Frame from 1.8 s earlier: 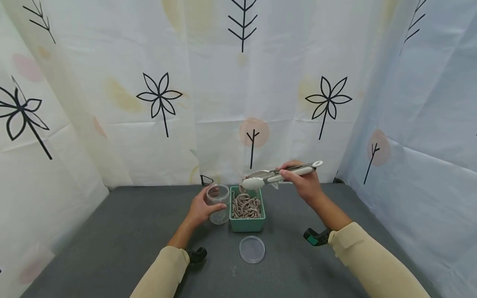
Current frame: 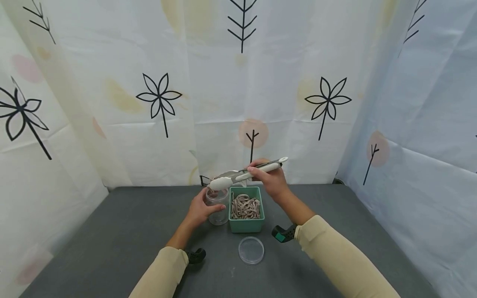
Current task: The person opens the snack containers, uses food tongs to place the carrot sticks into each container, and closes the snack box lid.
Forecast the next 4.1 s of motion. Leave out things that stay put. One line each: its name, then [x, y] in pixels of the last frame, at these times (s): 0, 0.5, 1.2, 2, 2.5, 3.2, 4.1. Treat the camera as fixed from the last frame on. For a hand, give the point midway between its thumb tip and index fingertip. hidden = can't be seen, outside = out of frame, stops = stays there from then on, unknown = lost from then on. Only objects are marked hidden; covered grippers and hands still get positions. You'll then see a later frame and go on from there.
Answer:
white and steel food tongs: [247, 174] [248, 174] [266, 173] [269, 193] [267, 194] [262, 193] [260, 193]
bunch of pale snack sticks: [215, 191] [219, 216] stops
right hand: [246, 168] [248, 169] [265, 169] [267, 189] [265, 192] [259, 192] [255, 193]

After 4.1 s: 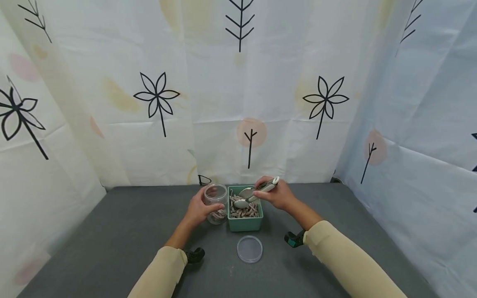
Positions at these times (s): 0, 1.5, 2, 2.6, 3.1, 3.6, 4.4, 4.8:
white and steel food tongs: [258, 192] [262, 188] [258, 189] [265, 180] [262, 170] [245, 169] [245, 182] [245, 180]
bunch of pale snack sticks: hidden [238, 197] [237, 199] [238, 189] [231, 178] [214, 177] [214, 187] [214, 198]
right hand: [253, 192] [259, 187] [254, 188] [263, 178] [260, 167] [243, 166] [242, 180] [243, 178]

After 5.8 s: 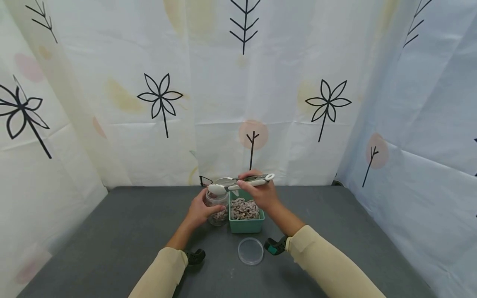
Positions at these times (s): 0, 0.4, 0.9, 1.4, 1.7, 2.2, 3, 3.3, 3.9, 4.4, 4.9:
white and steel food tongs: [241, 183] [243, 183] [259, 177] [270, 183] [269, 190] [266, 193] [266, 193] [267, 192] [267, 187] stops
right hand: [238, 182] [240, 182] [257, 177] [267, 181] [265, 187] [262, 193] [264, 191] [264, 191] stops

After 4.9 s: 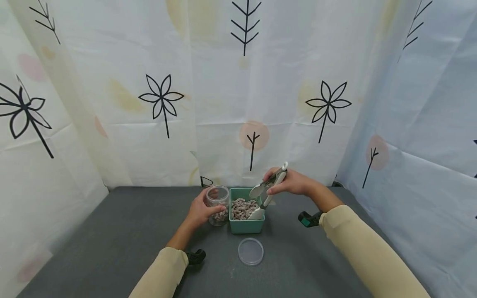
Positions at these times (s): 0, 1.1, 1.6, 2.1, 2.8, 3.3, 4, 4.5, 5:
white and steel food tongs: [270, 187] [266, 192] [268, 193] [269, 191] [272, 173] [259, 167] [241, 175] stops
bunch of pale snack sticks: hidden hidden [248, 208] [247, 205] [243, 184] [228, 180] [217, 191] [216, 195] [217, 204]
right hand: [265, 188] [263, 191] [264, 191] [266, 189] [270, 172] [257, 165] [237, 172] stops

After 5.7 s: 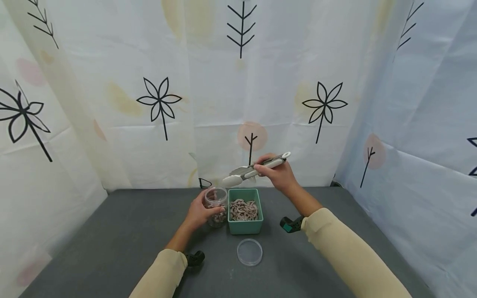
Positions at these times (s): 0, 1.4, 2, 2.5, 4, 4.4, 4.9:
white and steel food tongs: [256, 169] [263, 198] [263, 197] [261, 197] [264, 198] [266, 191] [268, 181]
bunch of pale snack sticks: hidden hidden hidden hidden [241, 207] [241, 202] [240, 191]
right hand: [255, 166] [261, 195] [260, 195] [260, 194] [262, 195] [264, 190] [265, 178]

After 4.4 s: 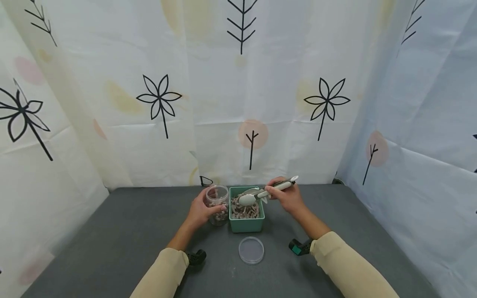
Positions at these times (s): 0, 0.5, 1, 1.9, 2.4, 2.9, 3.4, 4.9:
white and steel food tongs: [268, 190] [269, 179] [261, 168] [244, 179] [250, 175] [265, 172] [269, 186] [261, 192]
bunch of pale snack sticks: [242, 200] [241, 190] [230, 178] [216, 194] [217, 201] stops
right hand: [266, 188] [266, 176] [258, 165] [242, 175] [249, 172] [264, 169] [266, 184] [259, 190]

